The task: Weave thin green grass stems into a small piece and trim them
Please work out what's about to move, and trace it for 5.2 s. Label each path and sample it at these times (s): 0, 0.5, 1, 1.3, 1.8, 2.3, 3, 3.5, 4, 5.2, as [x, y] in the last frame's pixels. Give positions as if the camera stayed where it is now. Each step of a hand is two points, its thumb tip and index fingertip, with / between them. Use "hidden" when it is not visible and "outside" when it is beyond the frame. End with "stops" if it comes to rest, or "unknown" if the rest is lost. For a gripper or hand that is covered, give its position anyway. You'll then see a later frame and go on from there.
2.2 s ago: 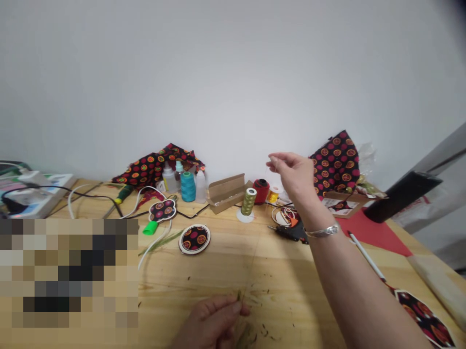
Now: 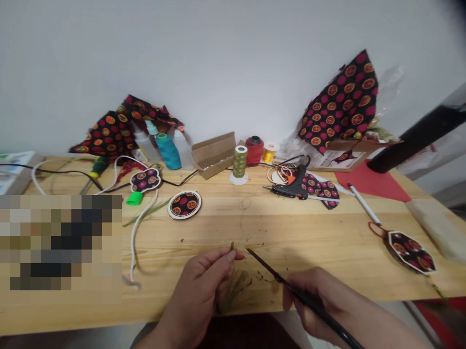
green strand bundle: [233, 267] [235, 265] [236, 266] [229, 262] [227, 260] [228, 261] [227, 263] [239, 265] [241, 260] [242, 259]
black scissors: [295, 291] [282, 282] [283, 282] [287, 287] [303, 309] [347, 255] [350, 249] stops
left hand: [236, 252]/[242, 258] [241, 260]/[249, 267] [240, 258]/[248, 265] [233, 250]/[238, 255] [230, 245]/[234, 248] [229, 248]/[234, 251] [231, 249]/[236, 251] [245, 260]/[252, 266] [244, 259]/[254, 270] [245, 256]/[249, 284]
right hand: [293, 317]/[289, 313] [269, 288]/[268, 295] [268, 287]/[276, 304] [279, 315]/[285, 311] [319, 343]/[309, 310] [346, 257]/[345, 244] [276, 280]/[272, 287] [276, 269]/[272, 281] [267, 246]/[259, 251] [252, 257]/[248, 262]

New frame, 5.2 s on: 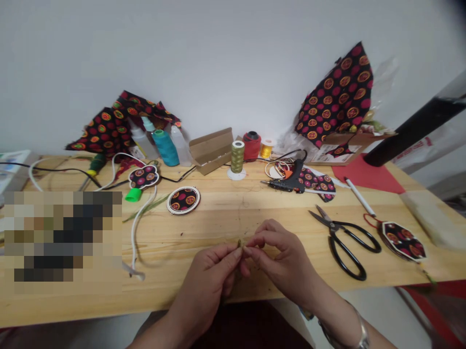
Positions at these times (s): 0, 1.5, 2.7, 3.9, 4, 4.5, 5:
left hand: [243, 247]/[247, 273] [244, 249]/[239, 273] [232, 245]/[245, 260] [247, 256]/[243, 281] [247, 256]/[244, 281] [244, 252]/[240, 276] [244, 254]/[240, 281]
right hand: [250, 248]/[245, 252] [239, 253]/[232, 242] [241, 243]/[244, 248] [247, 251]/[247, 256] [247, 250]/[247, 256] [252, 240]/[245, 242] [243, 256]/[239, 249]

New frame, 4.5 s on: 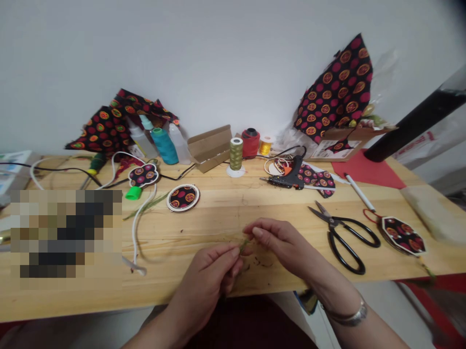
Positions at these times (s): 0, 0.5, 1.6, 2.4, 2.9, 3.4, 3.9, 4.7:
green strand bundle: [242, 247] [240, 250] [243, 247] [233, 236] [215, 220] [205, 221] [211, 222] [245, 239]
left hand: [242, 248]/[239, 271] [242, 249]/[239, 275] [245, 249]/[248, 267] [233, 238]/[241, 239] [220, 225]/[222, 213] [205, 217]/[206, 218] [198, 218]/[198, 221] unknown
right hand: [250, 235]/[243, 238] [242, 251]/[237, 244] [242, 239]/[250, 248] [245, 222]/[233, 214] [224, 233]/[207, 231] [239, 225]/[235, 236] [255, 214]/[253, 224] [255, 227]/[252, 238]

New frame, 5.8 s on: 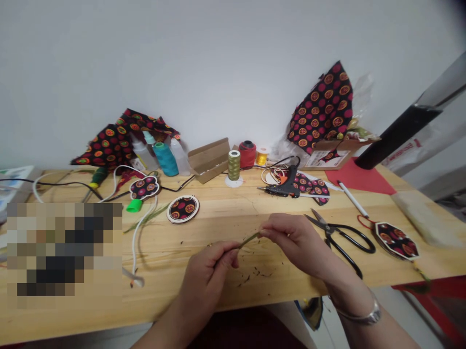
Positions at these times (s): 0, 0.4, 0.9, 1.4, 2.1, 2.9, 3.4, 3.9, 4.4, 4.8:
green strand bundle: [248, 240] [246, 238] [236, 237] [231, 242] [232, 243] [226, 249] [236, 249] [237, 249] [240, 247] [241, 246]
left hand: [235, 252]/[245, 248] [235, 249]/[240, 263] [230, 236]/[230, 238] [227, 233]/[228, 234] [225, 231]/[232, 227] [223, 230]/[230, 229] [242, 244]/[249, 253] [240, 246]/[245, 258] [242, 246]/[245, 260] [242, 248]/[242, 261]
right hand: [261, 230]/[263, 242] [261, 227]/[265, 242] [250, 241]/[250, 256] [240, 251]/[236, 268] [237, 254]/[234, 266] [248, 234]/[244, 240] [242, 242]/[233, 244] [244, 245]/[239, 252] [246, 245]/[243, 252] [247, 241]/[242, 248]

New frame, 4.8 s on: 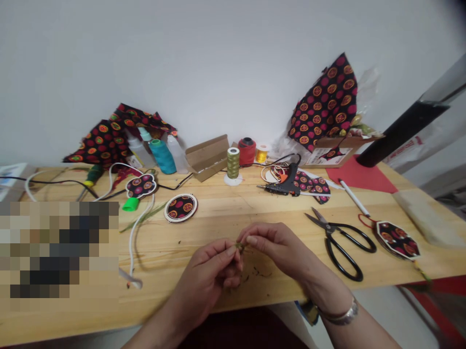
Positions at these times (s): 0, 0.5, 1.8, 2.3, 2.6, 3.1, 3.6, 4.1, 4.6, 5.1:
green strand bundle: [240, 247] [239, 248] [239, 222] [221, 211] [219, 209] [219, 209] [214, 204] [223, 209] stops
yellow cord: hidden hidden hidden hidden hidden [268, 155] [246, 190] [233, 204] stops
left hand: [241, 249]/[240, 263] [242, 251]/[240, 266] [241, 216]/[236, 237] [222, 207]/[218, 223] [219, 204]/[215, 220] [218, 205]/[215, 220] [216, 199]/[219, 213] [225, 200]/[232, 209] stops
right hand: [246, 241]/[241, 249] [242, 250]/[246, 255] [257, 215]/[254, 219] [274, 170]/[278, 169] [267, 173]/[270, 166] [267, 148]/[272, 155] [247, 182]/[255, 187] [237, 195]/[245, 201] [239, 198]/[245, 207] [338, 245]/[336, 234]

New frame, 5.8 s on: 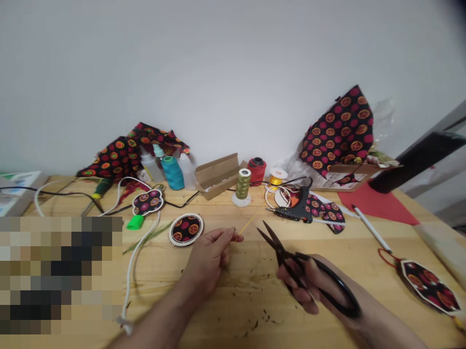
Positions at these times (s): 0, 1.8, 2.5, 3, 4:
black scissors: [302, 269] [352, 278] [355, 270] stops
right hand: [303, 258]/[283, 274] [359, 286]/[353, 278] [255, 227]/[247, 228] [250, 230]/[244, 230] [249, 232]/[248, 236]

